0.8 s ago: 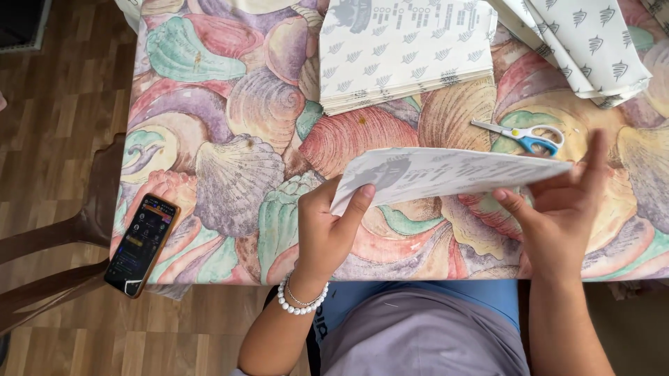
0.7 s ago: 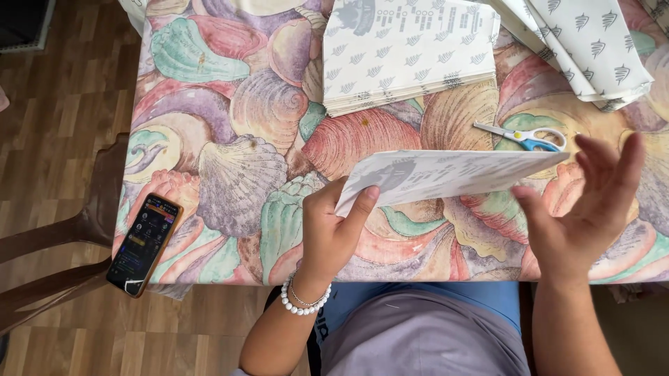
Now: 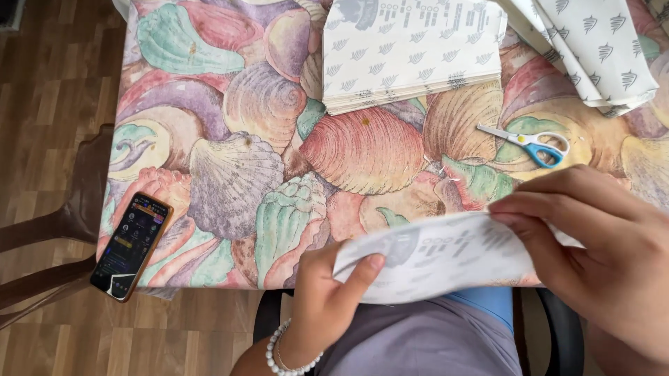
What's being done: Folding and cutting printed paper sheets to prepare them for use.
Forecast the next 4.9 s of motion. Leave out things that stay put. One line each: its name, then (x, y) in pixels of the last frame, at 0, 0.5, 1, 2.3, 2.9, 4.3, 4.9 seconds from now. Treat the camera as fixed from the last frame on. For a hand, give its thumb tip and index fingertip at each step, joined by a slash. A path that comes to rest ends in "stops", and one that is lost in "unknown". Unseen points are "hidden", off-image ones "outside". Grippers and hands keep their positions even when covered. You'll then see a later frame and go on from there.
white printed paper sheet: (439, 256) (433, 232) (433, 225) (433, 202) (443, 205) (450, 186) (437, 192)
left hand: (377, 257)/(381, 258) (365, 168)/(372, 152) (375, 169)/(363, 126) (371, 190)/(374, 177) (354, 205)/(356, 205) (370, 180)/(375, 161) (371, 177)/(377, 164)
right hand: (504, 207)/(495, 207) (433, 173)/(434, 170) (438, 165)/(436, 164) (451, 167)/(449, 124) (522, 219)/(569, 158) (526, 182)/(552, 134) (408, 285)/(408, 250)

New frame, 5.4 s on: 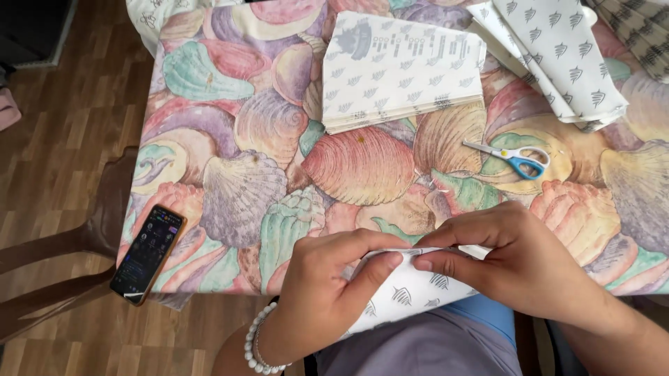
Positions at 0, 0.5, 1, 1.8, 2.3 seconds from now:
white printed paper sheet: (418, 284) (427, 255) (434, 228) stops
blue and white scissors: (510, 156) (510, 156) (506, 154) (436, 161) (419, 169)
left hand: (397, 257)/(405, 245) (407, 196)/(403, 189) (396, 160)/(372, 178) (384, 158)/(363, 178) (388, 160)/(368, 180)
right hand: (417, 267)/(412, 261) (418, 207)/(416, 212) (538, 159)/(515, 142) (457, 170)/(424, 154) (442, 174)/(403, 165)

